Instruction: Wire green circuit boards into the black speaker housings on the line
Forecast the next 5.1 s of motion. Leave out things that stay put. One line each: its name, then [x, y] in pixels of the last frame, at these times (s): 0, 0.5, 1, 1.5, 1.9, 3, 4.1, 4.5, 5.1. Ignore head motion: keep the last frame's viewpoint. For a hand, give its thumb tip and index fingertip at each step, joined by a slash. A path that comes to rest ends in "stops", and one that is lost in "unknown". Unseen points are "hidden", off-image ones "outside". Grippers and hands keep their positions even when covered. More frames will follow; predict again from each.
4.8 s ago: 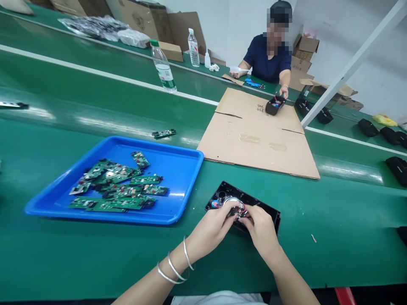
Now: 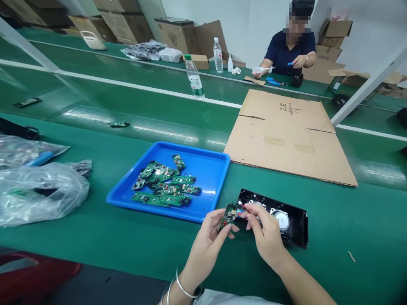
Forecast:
green circuit board: [230, 216] [230, 222] [233, 223] [225, 222] [226, 223] [213, 248] [243, 242] [245, 244] [243, 248]
left hand: [231, 223]/[226, 214] [235, 230]/[235, 214] [235, 232]/[238, 215] [223, 226]/[228, 212] [226, 225]/[234, 213] [218, 251]/[225, 240] [240, 249]/[246, 237] [243, 252]/[251, 239] [241, 255]/[253, 245]
right hand: [247, 215]/[238, 210] [241, 222]/[236, 225] [241, 221]/[237, 225] [239, 221]/[236, 226] [241, 220]/[237, 226] [253, 233]/[243, 229] [254, 239]/[250, 246] [254, 242]/[251, 250] [253, 242]/[246, 238]

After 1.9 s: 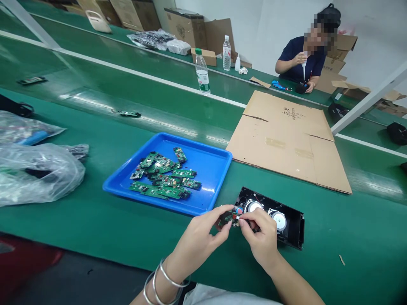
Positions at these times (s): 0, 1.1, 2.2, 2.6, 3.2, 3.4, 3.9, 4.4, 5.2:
green circuit board: [228, 219] [214, 242] [241, 239] [243, 241] [241, 246] [242, 247] [238, 238] [235, 240] [244, 228]
left hand: [228, 221]/[236, 210] [218, 245]/[226, 235] [239, 245]/[245, 234] [242, 249]/[249, 237] [240, 251]/[251, 243] [243, 254]/[253, 244] [237, 246]/[242, 233] [236, 247]/[236, 234] [241, 234]/[245, 220]
right hand: [243, 217]/[238, 223] [254, 230]/[244, 226] [253, 237]/[247, 244] [252, 240]/[248, 248] [250, 241]/[244, 236] [252, 239]/[246, 232] [250, 228]/[251, 217] [261, 224]/[253, 217] [260, 231]/[252, 233]

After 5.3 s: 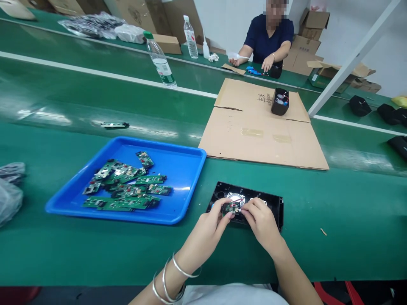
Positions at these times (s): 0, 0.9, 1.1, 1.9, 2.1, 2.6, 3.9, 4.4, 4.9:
black speaker housing: [246, 206] [246, 206] [246, 206] [246, 206] [246, 206] [246, 206] [347, 196] [357, 205] [357, 205]
green circuit board: [231, 208] [228, 204] [229, 204] [226, 208] [224, 209] [223, 212] [352, 192] hidden hidden
green circuit board: [115, 125] [115, 125] [115, 125] [115, 125] [115, 125] [115, 125] [115, 125] [115, 125] [133, 76]
left hand: [230, 213]/[234, 202] [229, 210]/[231, 200] [230, 210]/[232, 201] [232, 210]/[237, 201] [232, 211]/[238, 201] [229, 213]/[238, 206] [209, 185]/[211, 185] unknown
right hand: [244, 208]/[239, 212] [243, 205]/[241, 209] [243, 205]/[241, 211] [243, 207]/[242, 213] [242, 208]/[241, 214] [241, 208]/[239, 203] [342, 207]/[354, 204] [280, 136]/[281, 133] [267, 117]/[270, 114]

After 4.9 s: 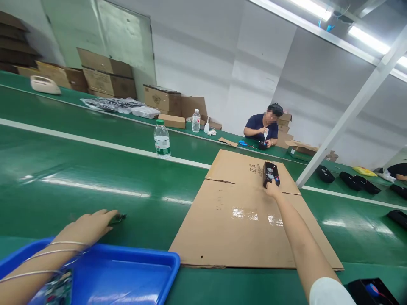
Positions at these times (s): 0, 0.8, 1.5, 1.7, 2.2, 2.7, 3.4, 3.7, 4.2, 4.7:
black speaker housing: [272, 175] [262, 224] outside stops
left hand: [106, 218]/[119, 219] outside/[121, 287] outside outside outside unknown
right hand: [261, 190]/[263, 187] [270, 227]/[271, 224] outside outside outside outside outside outside outside outside

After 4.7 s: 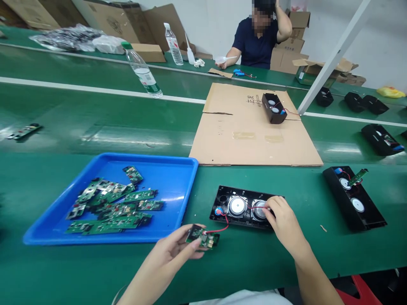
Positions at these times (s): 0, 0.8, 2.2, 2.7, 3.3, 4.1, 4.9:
green circuit board: [203, 238] [231, 215] [233, 218] [227, 224] [233, 221] [238, 214] [244, 213]
left hand: [205, 235]/[206, 226] [233, 216]/[233, 207] [236, 221]/[241, 211] [230, 228]/[228, 220] [236, 226]/[234, 218] [240, 218]/[241, 211] [243, 217]/[248, 210]
right hand: [264, 208]/[262, 213] [245, 214]/[246, 220] [246, 214]/[239, 217] [243, 200]/[236, 202] [251, 197]/[248, 202] [251, 215]/[246, 217] [250, 212]/[249, 214]

